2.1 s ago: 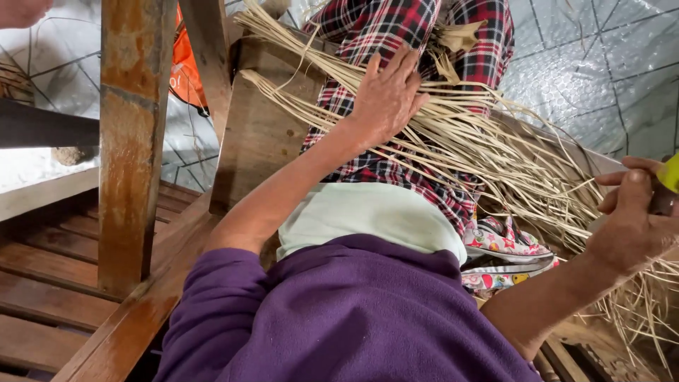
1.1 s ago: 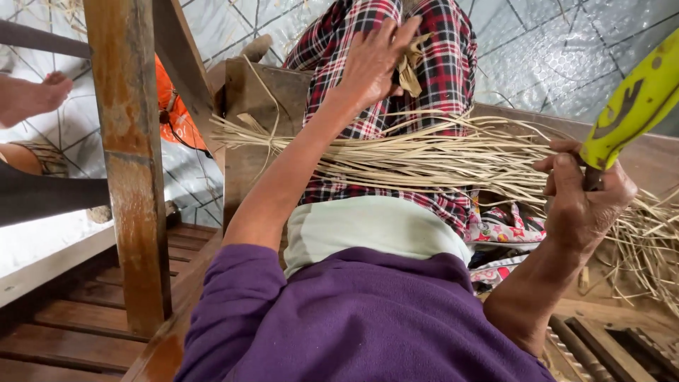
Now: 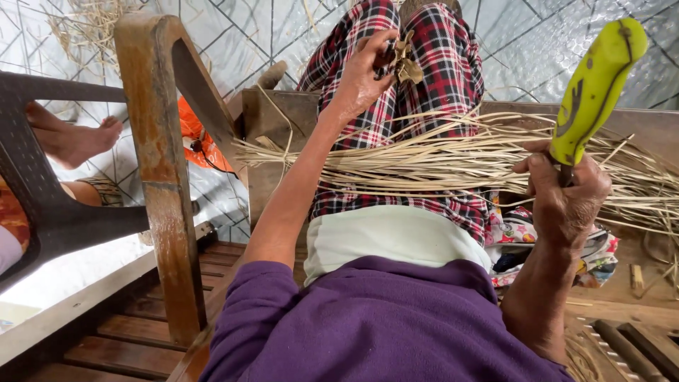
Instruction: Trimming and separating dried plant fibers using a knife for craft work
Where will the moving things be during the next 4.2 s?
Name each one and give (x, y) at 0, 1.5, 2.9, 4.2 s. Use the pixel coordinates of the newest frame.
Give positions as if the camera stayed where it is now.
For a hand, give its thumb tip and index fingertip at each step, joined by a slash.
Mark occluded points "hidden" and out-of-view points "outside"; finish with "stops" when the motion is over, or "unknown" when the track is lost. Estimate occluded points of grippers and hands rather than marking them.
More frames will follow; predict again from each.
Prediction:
knife with yellow-green handle: (570, 146) (566, 152) (489, 82) (535, 11)
bunch of dried leaves with broad ends: (403, 62) (417, 68) (392, 65) (389, 66)
left hand: (394, 79)/(398, 36) (415, 23)/(425, 50) (400, 71)/(402, 49) (394, 62)/(401, 57)
right hand: (537, 158)/(526, 150) (539, 157)/(530, 152) (468, 97)/(460, 98) (510, 1)/outside

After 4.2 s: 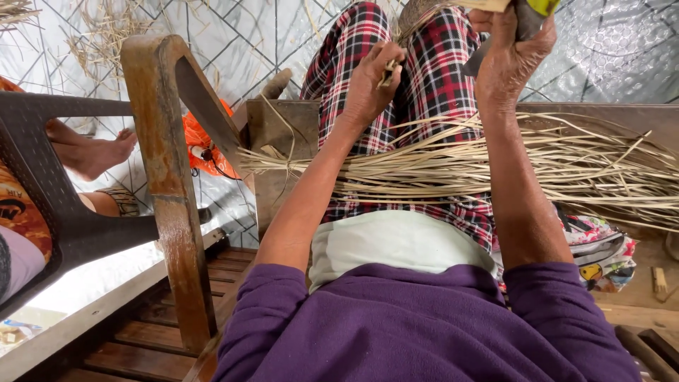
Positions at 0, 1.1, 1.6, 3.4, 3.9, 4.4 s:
knife with yellow-green handle: (530, 15) (559, 50) (381, 106) hidden outside (451, 153)
long split dried leaf strip: (440, 6) (455, 29) (389, 37) (398, 4) (423, 99) (528, 158)
bunch of dried leaves with broad ends: (388, 72) (403, 79) stops
left hand: (394, 68)/(400, 63) (373, 55)/(386, 49) (377, 105)/(381, 90) (295, 90)/(300, 98) (368, 112)/(355, 140) (409, 168)/(394, 183)
right hand: (504, 6)/outside (518, 42)/(512, 37) (374, 107)/(374, 109) unknown

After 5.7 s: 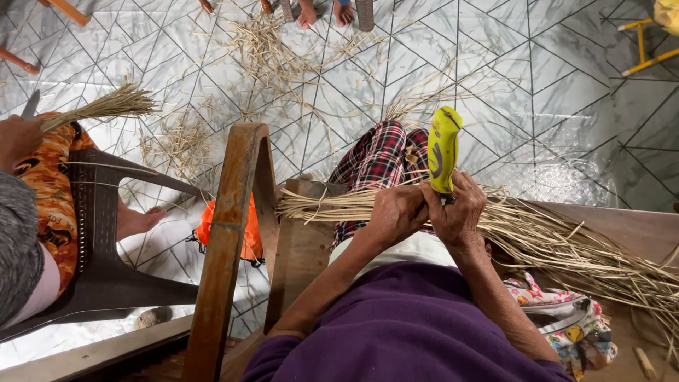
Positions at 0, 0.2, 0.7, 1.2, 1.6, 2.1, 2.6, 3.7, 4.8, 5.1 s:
knife with yellow-green handle: (441, 178) (442, 184) (437, 177) (435, 183) (441, 179) (440, 172) (492, 136) hidden (405, 187) (410, 189)
long split dried leaf strip: (488, 191) (491, 190) (492, 186) (490, 187) (487, 188) (498, 176) (448, 190) (450, 168) (452, 183) (448, 182)
left hand: (432, 202)/(414, 211) (433, 205)/(417, 213) (426, 201)/(421, 202) (426, 204)/(420, 211) (428, 202)/(424, 217) (430, 201)/(418, 220) (403, 217)/(391, 235) (364, 195)/(358, 213) (398, 209)/(395, 217) (409, 214)/(401, 218)
right hand: (425, 181)/(433, 189) (426, 184)/(436, 196) (421, 179)/(438, 196) (422, 182)/(435, 198) (423, 181)/(435, 188) (424, 174)/(432, 177) (467, 138)/(477, 148) (571, 144)/(576, 150) (390, 192)/(404, 199) (398, 194)/(411, 202)

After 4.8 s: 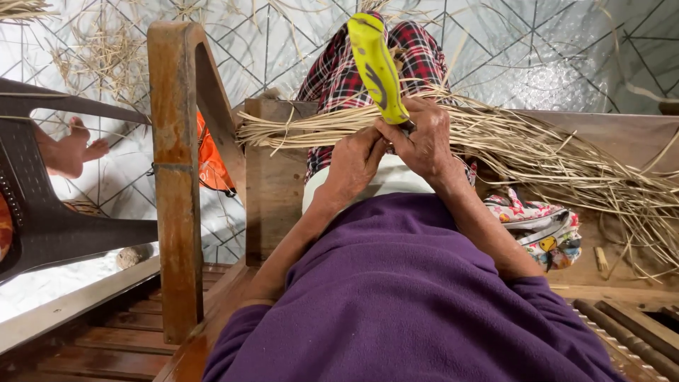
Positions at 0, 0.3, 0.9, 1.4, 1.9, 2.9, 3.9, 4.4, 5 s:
knife with yellow-green handle: (394, 109) (400, 112) (392, 112) (387, 116) (385, 116) (384, 119) (385, 118) (383, 123) (380, 122)
left hand: (384, 137)/(380, 147) (397, 142)/(388, 146) (391, 143)/(385, 153) (387, 147)/(385, 156) (295, 234)/(320, 218) (329, 239)/(329, 233) (334, 244)/(342, 232) (316, 244)/(337, 233) (326, 252)/(344, 239)
right hand: (375, 118)/(393, 125) (385, 119)/(401, 128) (380, 119)/(393, 127) (375, 121)/(391, 132) (374, 123)/(395, 136) (371, 127)/(392, 141) stops

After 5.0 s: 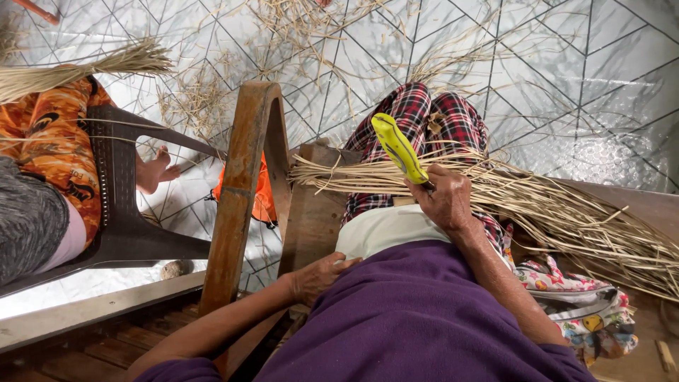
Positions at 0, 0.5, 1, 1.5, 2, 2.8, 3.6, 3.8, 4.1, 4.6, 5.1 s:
knife with yellow-green handle: (415, 172) (418, 171) (421, 172) (421, 168) (425, 168) (419, 169) (444, 158) (457, 141) (434, 144) (423, 146) (426, 150)
left hand: (351, 287)/(370, 276) (354, 295)/(371, 274) (350, 293)/(359, 272) (352, 283)/(364, 281) (351, 292)/(360, 281) (345, 314)/(360, 277) (330, 180)/(332, 160) (400, 170)/(387, 152) (422, 186)/(414, 166) (392, 262)/(403, 253) (408, 177)/(403, 164)
right hand: (408, 178)/(425, 193) (411, 175)/(428, 193) (413, 175)/(429, 192) (413, 173)/(431, 192) (417, 174)/(436, 193) (413, 177)/(427, 179) (431, 170)/(449, 182) (436, 147)/(454, 168) (414, 151)/(432, 165) (405, 158)/(426, 178) (408, 158)/(422, 172)

